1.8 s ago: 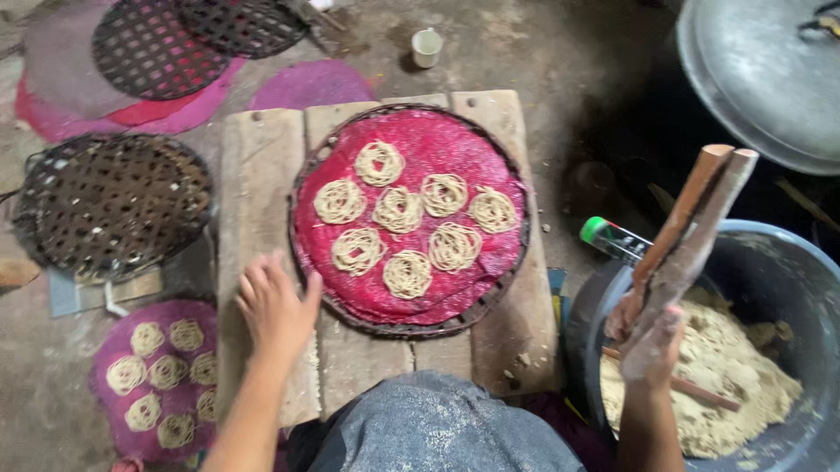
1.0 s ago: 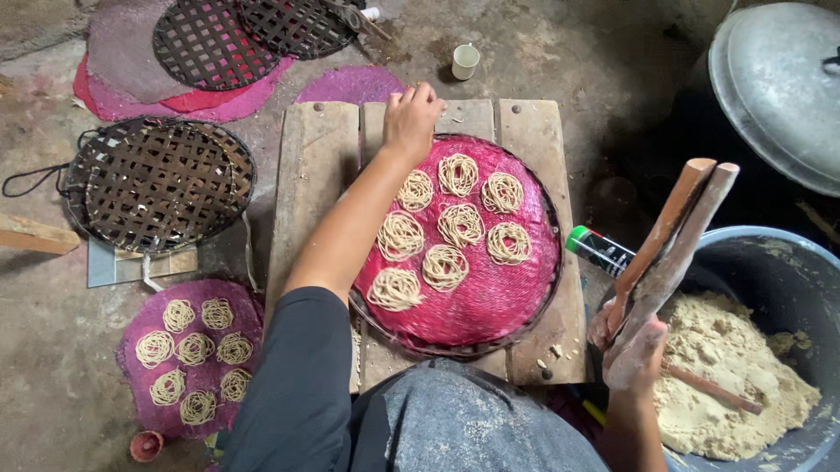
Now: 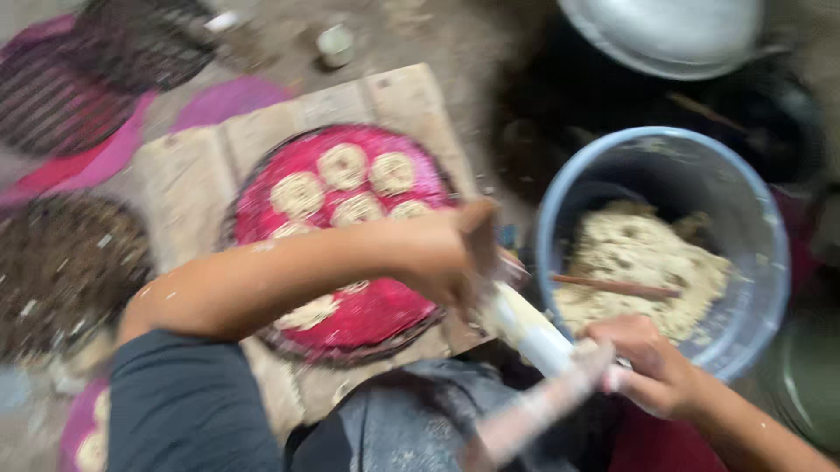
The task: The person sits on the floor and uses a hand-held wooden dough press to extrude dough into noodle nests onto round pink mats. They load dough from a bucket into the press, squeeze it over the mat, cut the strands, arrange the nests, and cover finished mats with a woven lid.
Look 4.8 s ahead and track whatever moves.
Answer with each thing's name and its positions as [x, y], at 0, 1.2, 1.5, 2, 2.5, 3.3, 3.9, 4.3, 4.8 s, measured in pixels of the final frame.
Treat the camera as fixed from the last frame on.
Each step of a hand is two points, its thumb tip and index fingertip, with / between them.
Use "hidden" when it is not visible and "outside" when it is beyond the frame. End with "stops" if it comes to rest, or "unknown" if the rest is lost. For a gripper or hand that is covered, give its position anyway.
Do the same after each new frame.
wooden dough press: [525, 328] [606, 255] [605, 253] [582, 200] [604, 242] [614, 216] [620, 181] [617, 164] [611, 230]
flat wooden spatula: [614, 287] hidden hidden [651, 337] [728, 304] [731, 293] [619, 261] [619, 245] hidden
left hand: [463, 300]/[501, 272] [617, 270]/[628, 227] [615, 260]/[629, 222] [589, 211]/[593, 189] [605, 270]/[623, 236] [618, 230]/[629, 193] [616, 186]/[623, 144] [602, 184]/[595, 115] [544, 276]/[560, 273]
right hand: [600, 377]/[585, 354] [608, 306]/[611, 325] [598, 329]/[598, 331] [652, 342]/[641, 334] [659, 278]/[663, 279] [700, 276]/[697, 267] [629, 276]/[625, 253] [624, 271]/[617, 249] [716, 242]/[710, 158]

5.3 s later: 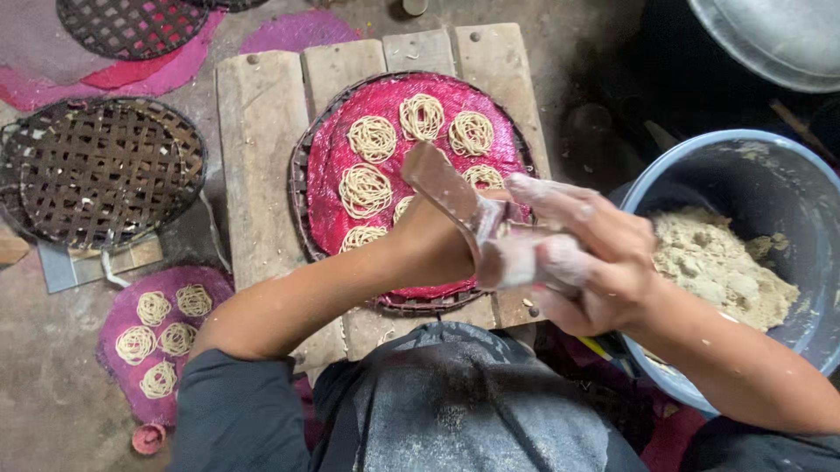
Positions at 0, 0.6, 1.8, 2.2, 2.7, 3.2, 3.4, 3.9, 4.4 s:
wooden dough press: [505, 243] [519, 240] [513, 204] [523, 204] [565, 182] [550, 172] [479, 167] [408, 165] [407, 162]
round woven bamboo tray: [413, 193] [413, 193] [413, 193] [413, 193] [413, 193] [413, 143] [415, 133] stops
round pink mat: [417, 186] [417, 186] [417, 186] [417, 186] [417, 186] [416, 140] [416, 128] stops
left hand: [500, 248]/[506, 223] [386, 201]/[456, 154] [394, 130]/[420, 145] [451, 178]/[464, 185] [414, 248]/[409, 208] [392, 261]/[380, 211] [340, 183]/[358, 122] [255, 110]/[302, 127] [255, 107]/[303, 126]
right hand: [540, 253]/[555, 225] [616, 244]/[549, 291] [553, 225]/[562, 256] [558, 223]/[553, 243] [607, 230]/[562, 231] [596, 219]/[551, 224] [533, 192]/[511, 220] [456, 177]/[469, 201] [451, 170]/[458, 188]

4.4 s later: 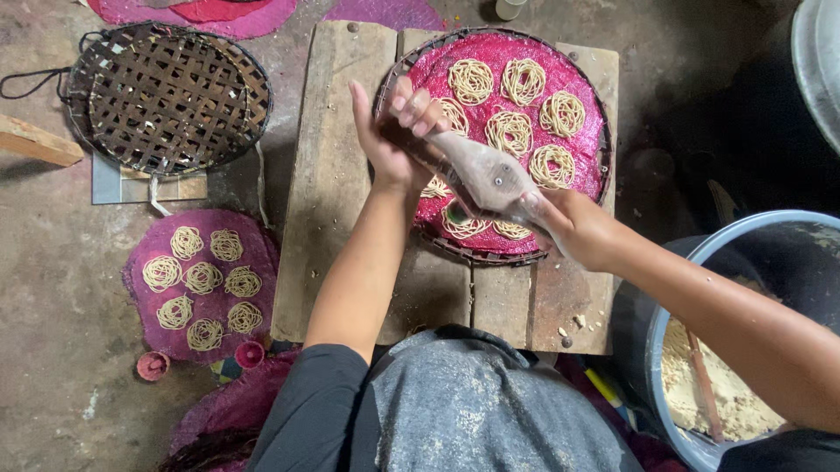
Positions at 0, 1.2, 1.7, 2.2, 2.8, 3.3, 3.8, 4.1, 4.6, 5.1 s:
wooden dough press: [491, 178] [556, 153] [614, 183] [708, 132] [560, 320] [541, 370] stops
round pink mat: [495, 143] [495, 143] [495, 143] [495, 142] [497, 143] [495, 149] [504, 134] [491, 98] [154, 213] [177, 305]
left hand: [353, 86]/[396, 117] [445, 194]/[445, 152] [443, 233]/[458, 217] [385, 166]/[385, 144] [397, 119]/[388, 114] [402, 103]/[395, 103] [407, 80]/[418, 64] [369, 53]/[380, 32] [35, 239]/[19, 220] [68, 353]/[56, 345]
right hand: [530, 196]/[526, 213] [583, 196]/[553, 199] [640, 257]/[584, 248] [692, 197]/[659, 201] [587, 360]/[605, 309] [604, 217]/[606, 195] [601, 149]/[608, 143] [596, 96]/[606, 95] [232, 159]/[229, 153] [220, 228]/[216, 217]

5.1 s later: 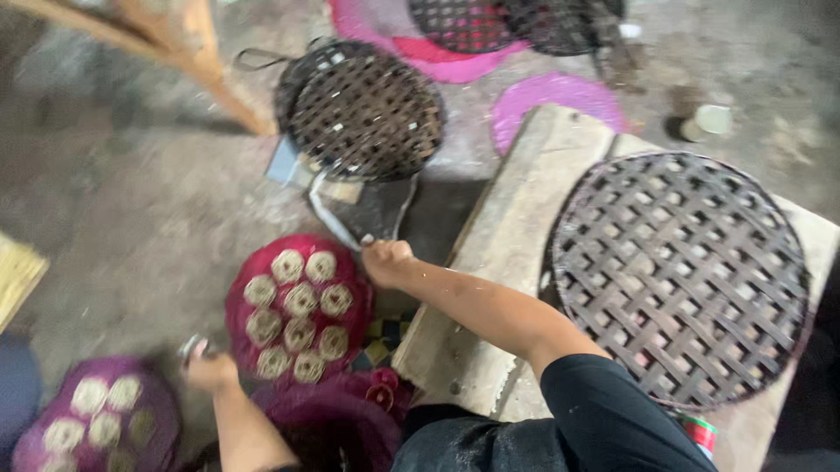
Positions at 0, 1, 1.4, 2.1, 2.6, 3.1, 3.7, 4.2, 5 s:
wooden dough press: [702, 439] [702, 439] [702, 439] [702, 439] [702, 439] [702, 439] [702, 439] outside [686, 323]
round pink mat: hidden outside outside outside outside [728, 315] [675, 305] [654, 293] [681, 293]
left hand: [209, 324]/[204, 314] [648, 354]/[676, 345] [697, 434]/[723, 433] [630, 378]/[656, 366] [673, 354]/[686, 309] [617, 260]/[593, 221] [602, 243]/[602, 187] [558, 233]/[571, 200] [633, 208]/[652, 236]
right hand: [369, 262]/[367, 250] outside outside outside outside outside [804, 324]/[832, 305] outside [742, 361]/[697, 389]

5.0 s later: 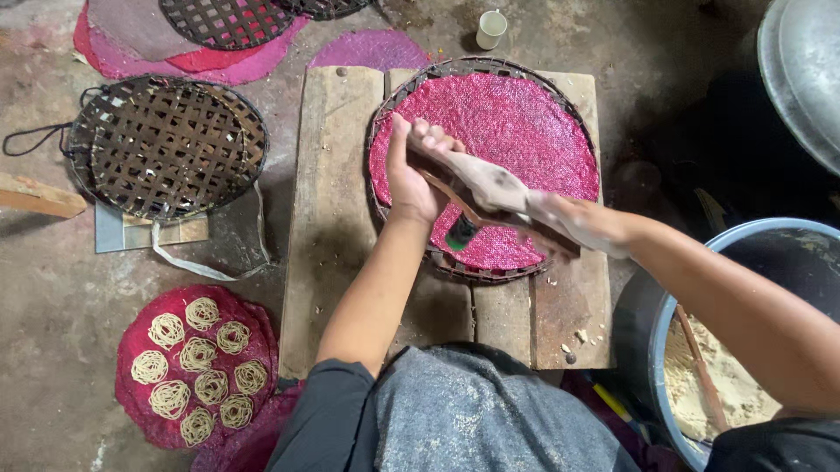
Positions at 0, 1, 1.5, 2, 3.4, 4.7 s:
wooden dough press: [488, 190] [481, 173] [499, 154] [542, 133] [588, 171] [818, 450]
left hand: [390, 112]/[419, 129] [386, 116]/[405, 138] [428, 148]/[444, 148] [416, 214]/[430, 181] [443, 212]/[463, 184] [659, 372]/[663, 390]
right hand: [536, 200]/[524, 240] [518, 185]/[520, 200] [527, 172]/[520, 177] [567, 168]/[551, 197] [592, 219]/[567, 227] outside

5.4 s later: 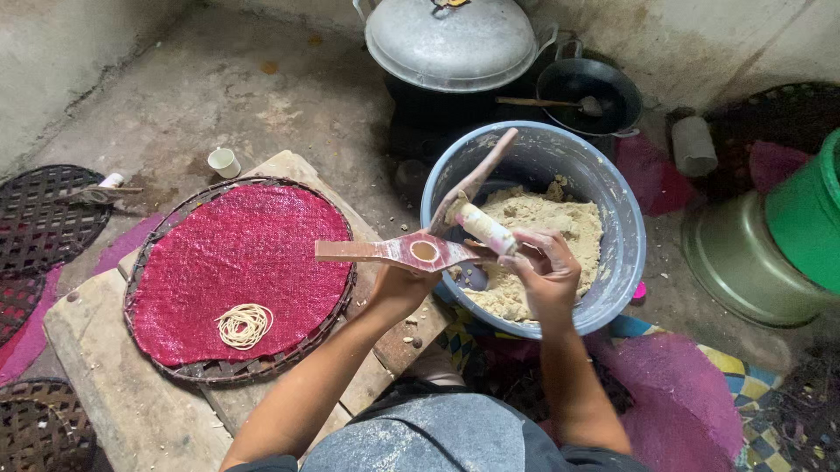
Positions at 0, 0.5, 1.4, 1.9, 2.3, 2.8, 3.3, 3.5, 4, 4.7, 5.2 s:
wooden dough press: [433, 244] [390, 227] [404, 242] [427, 239] [450, 247] [440, 222] [467, 229] [464, 216] [458, 205] [467, 172] [466, 206]
flat wooden spatula: [510, 251] [510, 251] [515, 280] [525, 276] [522, 290] [519, 309] [546, 240] [568, 238] [588, 236] [502, 232] [547, 228]
left hand: [442, 269]/[441, 247] [408, 245]/[391, 211] [421, 261]/[412, 237] [444, 256]/[437, 235] [464, 268]/[461, 253] [451, 237]/[442, 207] [471, 256]/[476, 214] [470, 240]/[470, 211] [461, 225]/[461, 189] [467, 188]/[445, 139] [466, 223]/[464, 184]
right hand: [502, 261]/[513, 236] [497, 236]/[500, 227] [527, 285]/[529, 269] [536, 284]/[533, 279] [532, 322]/[521, 318] [527, 320]/[513, 306] [498, 246]/[499, 244] [532, 237]/[523, 231] [534, 235]/[525, 221] [507, 248]/[500, 235] [496, 233]/[506, 234]

